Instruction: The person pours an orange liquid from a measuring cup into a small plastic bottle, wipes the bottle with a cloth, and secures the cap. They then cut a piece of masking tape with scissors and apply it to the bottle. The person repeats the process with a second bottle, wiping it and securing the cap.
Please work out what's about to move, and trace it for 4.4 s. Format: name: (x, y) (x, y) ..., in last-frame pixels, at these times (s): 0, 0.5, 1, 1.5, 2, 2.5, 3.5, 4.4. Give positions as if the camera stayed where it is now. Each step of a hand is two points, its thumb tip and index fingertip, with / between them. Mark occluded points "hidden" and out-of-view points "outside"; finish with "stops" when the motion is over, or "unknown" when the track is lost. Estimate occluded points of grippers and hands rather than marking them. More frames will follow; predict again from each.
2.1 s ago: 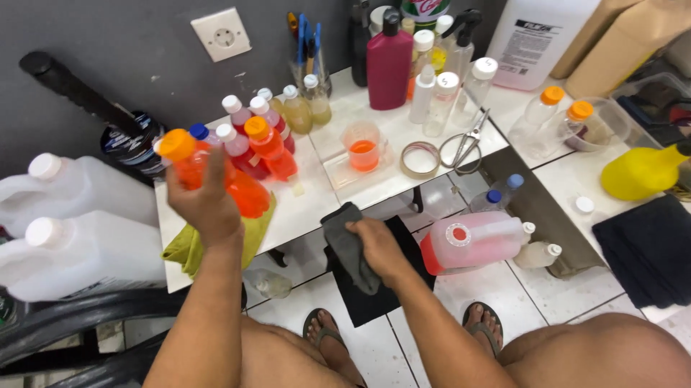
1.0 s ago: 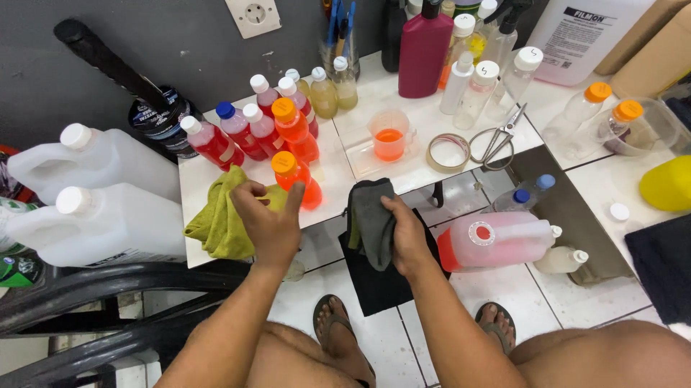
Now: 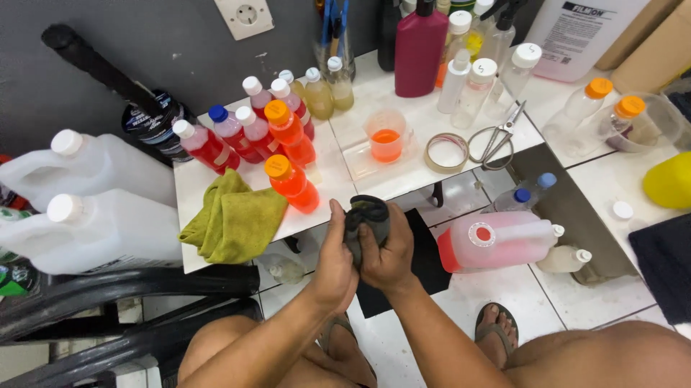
orange-capped bottle of orange liquid: (293, 184) (293, 184) (293, 184) (293, 184) (293, 184) (300, 181) (311, 179) (311, 179)
dark gray cloth: (366, 224) (371, 201) (229, 217) (238, 215) (238, 206) (223, 221) stops
small scrap of masking tape: (314, 176) hidden hidden hidden (317, 156) (350, 200) (372, 213) (495, 180)
left hand: (334, 199)/(373, 192) (386, 227)/(364, 189) (224, 220)/(195, 196) (241, 205)/(217, 187) (270, 197)/(232, 173) (316, 182)/(293, 163) (316, 185)/(290, 169) (462, 221)/(457, 224)
right hand: (360, 216)/(357, 216) (410, 193)/(365, 165) (327, 184)/(325, 177) (313, 166)/(325, 161) (315, 156)/(324, 159) (353, 193)/(363, 179) (373, 207)/(372, 201) (504, 197)/(497, 193)

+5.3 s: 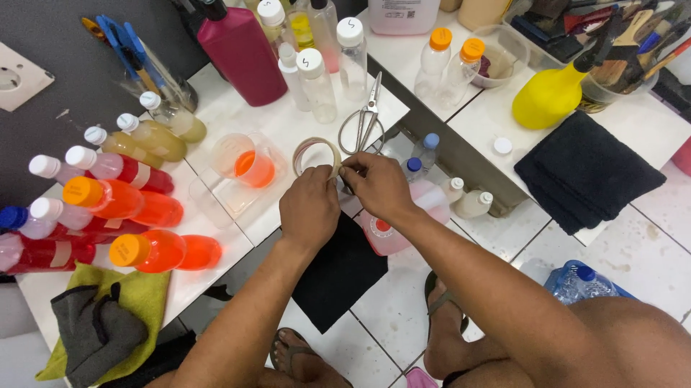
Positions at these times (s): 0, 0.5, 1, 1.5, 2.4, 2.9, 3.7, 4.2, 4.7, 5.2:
roll of masking tape: (317, 160) (317, 262) (311, 284) (315, 288) (325, 300) (327, 313) (308, 269) (289, 279) (284, 291) (294, 296)
metal scissors: (365, 121) (365, 121) (365, 121) (365, 121) (365, 121) (365, 121) (364, 121) (397, 113) (392, 251) (383, 261)
left hand: (330, 180)/(329, 174) (341, 274)/(307, 240) (330, 279)/(324, 244) (325, 265)/(334, 258) (339, 305)/(323, 247) (342, 310)/(344, 266) (331, 280)/(306, 222) (313, 297)/(286, 228) (310, 327)/(285, 235) (316, 340)/(300, 244)
right hand: (345, 171)/(341, 168) (348, 243)/(345, 243) (330, 247)/(336, 254) (327, 230)/(333, 241) (340, 238)/(347, 248) (343, 243)/(346, 254) (359, 138)/(381, 116) (385, 135)/(400, 113) (370, 278)/(369, 257) (358, 291)/(363, 276)

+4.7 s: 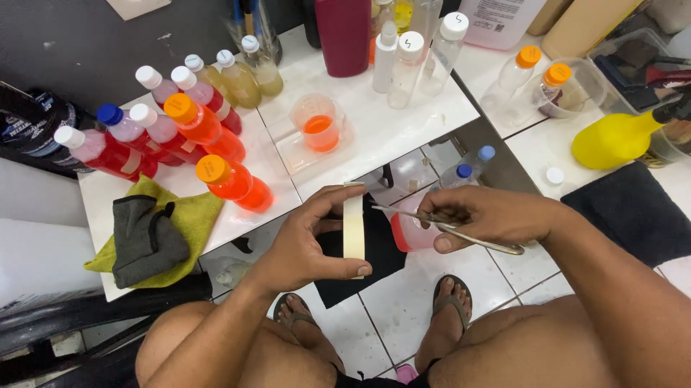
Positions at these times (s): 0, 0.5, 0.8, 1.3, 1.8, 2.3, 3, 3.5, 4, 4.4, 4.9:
roll of masking tape: (353, 236) (360, 244) (356, 241) (372, 255) (370, 254) (377, 251) (371, 254) (374, 264) (376, 261) (352, 243) (352, 251)
metal scissors: (453, 231) (444, 237) (459, 202) (406, 188) (400, 185) (408, 178) (402, 208) (406, 192) (409, 188) (435, 231) (424, 236)
left hand: (370, 274)/(362, 189) (371, 288)/(372, 201) (372, 272)/(369, 195) (384, 286)/(387, 218) (382, 277)/(369, 217) (393, 276)/(365, 227) (384, 269)/(363, 213) (391, 276)/(388, 229) (395, 282)/(395, 220) (368, 263)/(361, 195) (364, 274)/(363, 204)
right hand: (430, 248)/(423, 233) (415, 257)/(416, 248) (433, 226)/(434, 202) (389, 212)/(388, 190) (385, 206)/(384, 183) (395, 202)/(392, 178) (384, 236)/(385, 197) (394, 207)/(388, 187) (389, 208)/(387, 183) (402, 246)/(406, 241) (394, 259)/(393, 249)

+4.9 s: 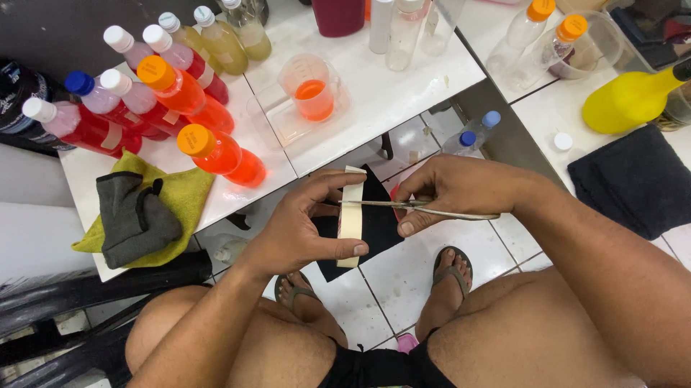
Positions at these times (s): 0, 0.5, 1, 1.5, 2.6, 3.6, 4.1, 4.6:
orange-capped bottle of orange liquid: (222, 156) (222, 156) (222, 156) (222, 156) (222, 156) (222, 156) (223, 157) (244, 143)
roll of masking tape: (350, 226) (349, 227) (375, 178) hidden (391, 99) stops
metal scissors: (426, 208) (426, 208) (461, 144) (462, 88) (443, 85) (451, 86) stops
strip of masking tape: (353, 185) (352, 185) (395, 131) (431, 77) (353, 142) (342, 149) (333, 154) (321, 152)
left hand: (363, 250)/(360, 176) (362, 250)/(359, 178) (384, 201)/(392, 136) (407, 127)/(430, 81) (373, 189)/(338, 142) (218, 157)/(186, 181) (253, 155)/(227, 146) (216, 133)/(252, 123)
right hand: (395, 233)/(393, 223) (394, 233)/(394, 221) (463, 158)/(456, 139) (456, 88)/(471, 84) (450, 74)/(453, 80) (350, 145)/(350, 147) (333, 151)/(337, 150) (312, 144)/(321, 141)

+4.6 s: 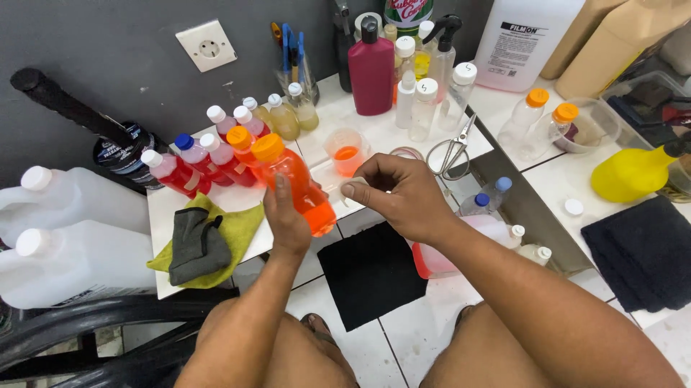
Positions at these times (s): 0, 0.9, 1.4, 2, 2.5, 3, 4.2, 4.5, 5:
orange-capped bottle of orange liquid: (295, 185) (346, 180) (345, 180) (348, 181) (349, 182) (352, 185) (349, 187) stops
strip of masking tape: (352, 192) (357, 173) (355, 174) (357, 174) (351, 174) (351, 176) (348, 173) (357, 171) (342, 177)
left hand: (277, 176)/(301, 172) (323, 168)/(354, 162) (327, 172)/(352, 166) (340, 173)/(353, 166) (328, 171)/(354, 158) (335, 174)/(361, 158) (331, 173)/(359, 158) (334, 179)/(360, 168) (324, 175)/(358, 160)
right hand: (346, 185)/(352, 185) (349, 172)/(362, 171) (349, 170)/(362, 171) (351, 173)/(364, 171) (352, 168)/(363, 166) (357, 168)/(368, 168) (360, 155)/(364, 159) (340, 175)/(358, 153) (348, 162)/(346, 148)

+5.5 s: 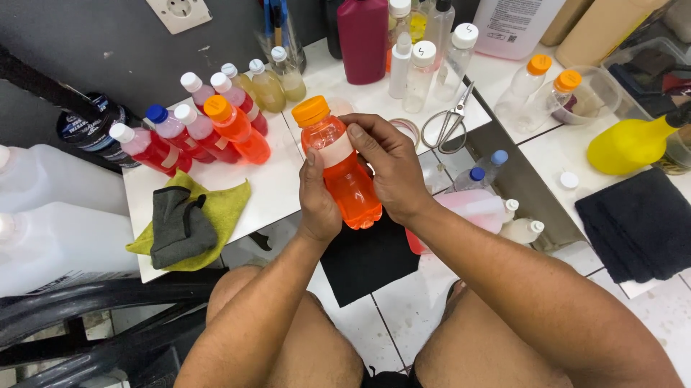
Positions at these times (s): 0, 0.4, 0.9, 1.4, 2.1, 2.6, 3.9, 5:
left hand: (313, 152)/(343, 130) (318, 150)/(354, 133) (317, 156)/(349, 135) (306, 144)/(344, 119) (311, 149)/(349, 130) (301, 143)/(345, 119) stops
right hand: (351, 123)/(337, 117) (356, 133)/(339, 120) (354, 127)/(337, 115) (353, 127)/(336, 114) (333, 149)/(336, 118) (340, 137)/(335, 116) (357, 129)/(343, 121) (350, 136)/(338, 120)

